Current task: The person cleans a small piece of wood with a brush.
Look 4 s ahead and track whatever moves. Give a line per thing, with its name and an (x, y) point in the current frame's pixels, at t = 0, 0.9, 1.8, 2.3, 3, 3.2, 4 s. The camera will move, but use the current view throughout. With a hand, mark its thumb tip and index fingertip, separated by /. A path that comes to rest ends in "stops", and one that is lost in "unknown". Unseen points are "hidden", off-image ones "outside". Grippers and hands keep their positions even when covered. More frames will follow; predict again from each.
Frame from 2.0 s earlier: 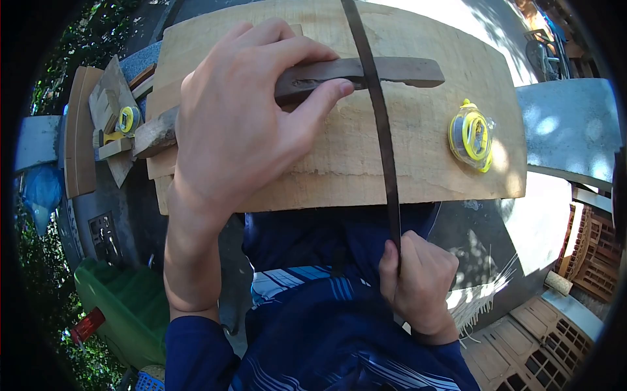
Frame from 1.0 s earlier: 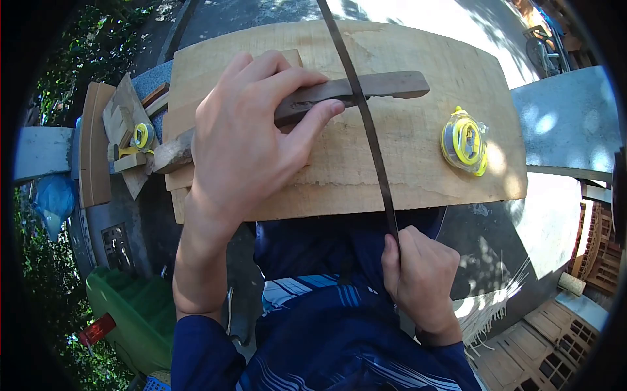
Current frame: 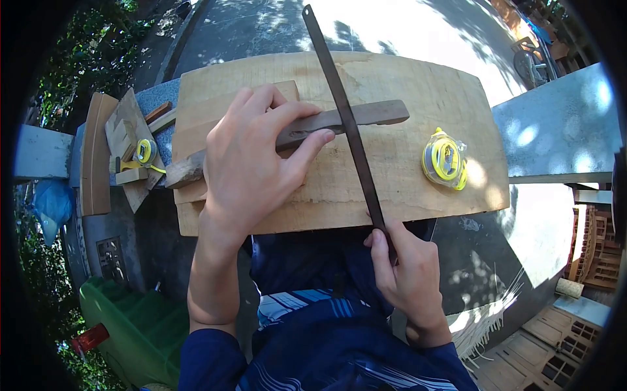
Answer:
dark wooden stick: (287, 135) (286, 132) (270, 130) stops
hacksaw blade: (352, 132) (524, 119) (352, 141) (346, 140) (340, 121) (338, 113) (320, 96)
left hand: (322, 134)/(307, 111) (316, 133)/(316, 108) (307, 125)/(299, 103) (312, 129)/(296, 105) stops
right hand: (374, 235)/(372, 222) (467, 231)/(454, 205) (389, 236)/(392, 217) (374, 240)/(378, 214) (363, 207)/(368, 164) (352, 182)/(366, 168) (346, 157)/(360, 164)

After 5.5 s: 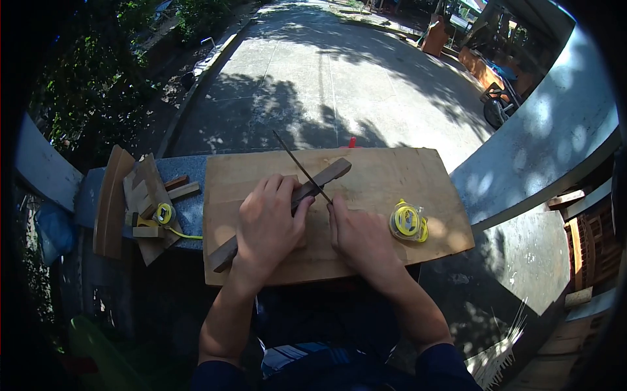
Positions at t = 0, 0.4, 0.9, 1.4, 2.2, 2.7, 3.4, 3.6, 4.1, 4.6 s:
hacksaw blade: (309, 176) (305, 173) (309, 173) (317, 186) (319, 185) (320, 187) (329, 201) (325, 195) stops
right hand: (336, 215)/(342, 215) (334, 213)/(339, 212) (330, 212)/(339, 214) (338, 228)/(347, 229) (337, 223)/(347, 226) (337, 226)/(347, 229) (348, 239)/(355, 242) (342, 232)/(349, 234) stops

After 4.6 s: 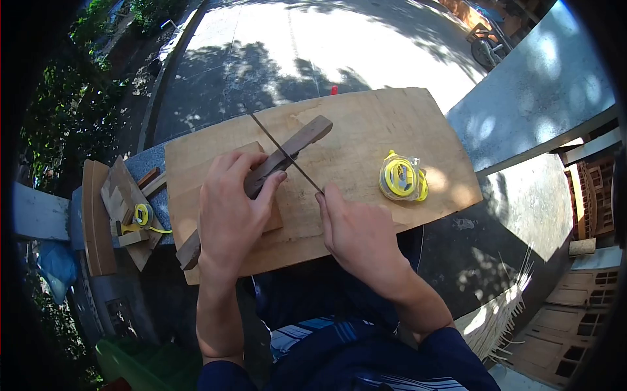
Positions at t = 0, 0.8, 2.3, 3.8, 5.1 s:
hacksaw blade: (293, 161) (290, 154) (280, 145) (283, 149) (305, 172)
right hand: (316, 202)/(328, 203) (318, 201)/(331, 205) (309, 185)/(323, 187) (315, 191)/(325, 191) (332, 217)/(344, 220)

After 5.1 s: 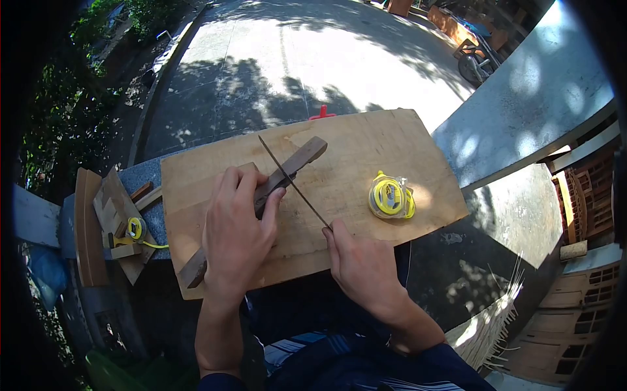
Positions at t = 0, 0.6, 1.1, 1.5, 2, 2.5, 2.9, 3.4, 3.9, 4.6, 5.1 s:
hacksaw blade: (299, 193) (298, 190) (295, 183) (272, 159) (273, 160) (274, 161) (296, 186) (292, 178) (320, 164) (288, 173) (285, 172)
right hand: (324, 234)/(336, 238) (321, 230)/(335, 234) (322, 222)/(335, 225) (298, 198)/(311, 199) (300, 197)/(311, 198) (301, 199)/(314, 201) (322, 227)/(334, 230) (323, 218)/(336, 222) (370, 208)/(371, 203) (328, 216)/(335, 214) (326, 217)/(330, 214)

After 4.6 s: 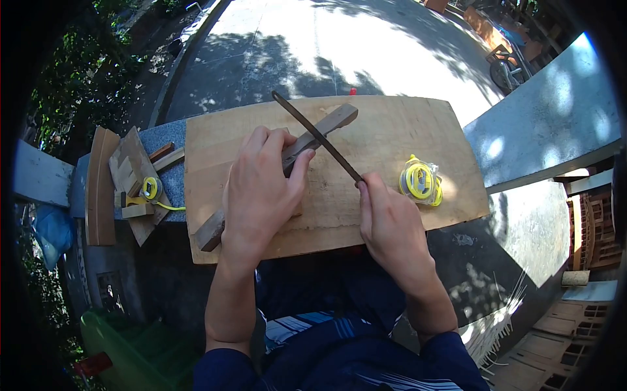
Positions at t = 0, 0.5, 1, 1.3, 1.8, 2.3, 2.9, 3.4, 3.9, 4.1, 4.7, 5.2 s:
right hand: (360, 190)/(367, 190) (358, 192)/(362, 190) (356, 190)/(358, 186) (360, 198)/(363, 193) (368, 201)/(380, 206) (352, 187)/(365, 196) (353, 190)/(366, 193) (357, 191)/(371, 203) (351, 192)/(364, 203) (352, 194)/(365, 205) (356, 199)/(368, 210) (347, 193)/(359, 204)

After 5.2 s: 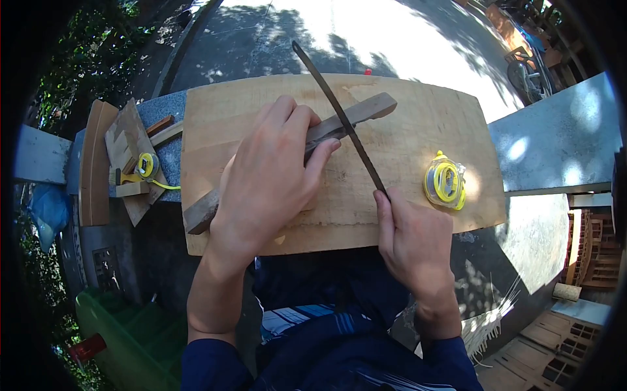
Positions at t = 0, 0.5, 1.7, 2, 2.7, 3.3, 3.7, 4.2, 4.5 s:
hacksaw blade: (349, 127) (343, 115) (336, 95) (362, 149) (500, 186) (475, 173) (479, 176) (358, 135) (352, 129)
right hand: (370, 189)/(381, 202) (368, 180)/(379, 195) (359, 164)/(372, 179) (385, 221)/(393, 235) (491, 235)/(480, 254) (480, 217)/(486, 229) (477, 231)/(482, 243) (390, 206)/(398, 212) (384, 202)/(395, 210)

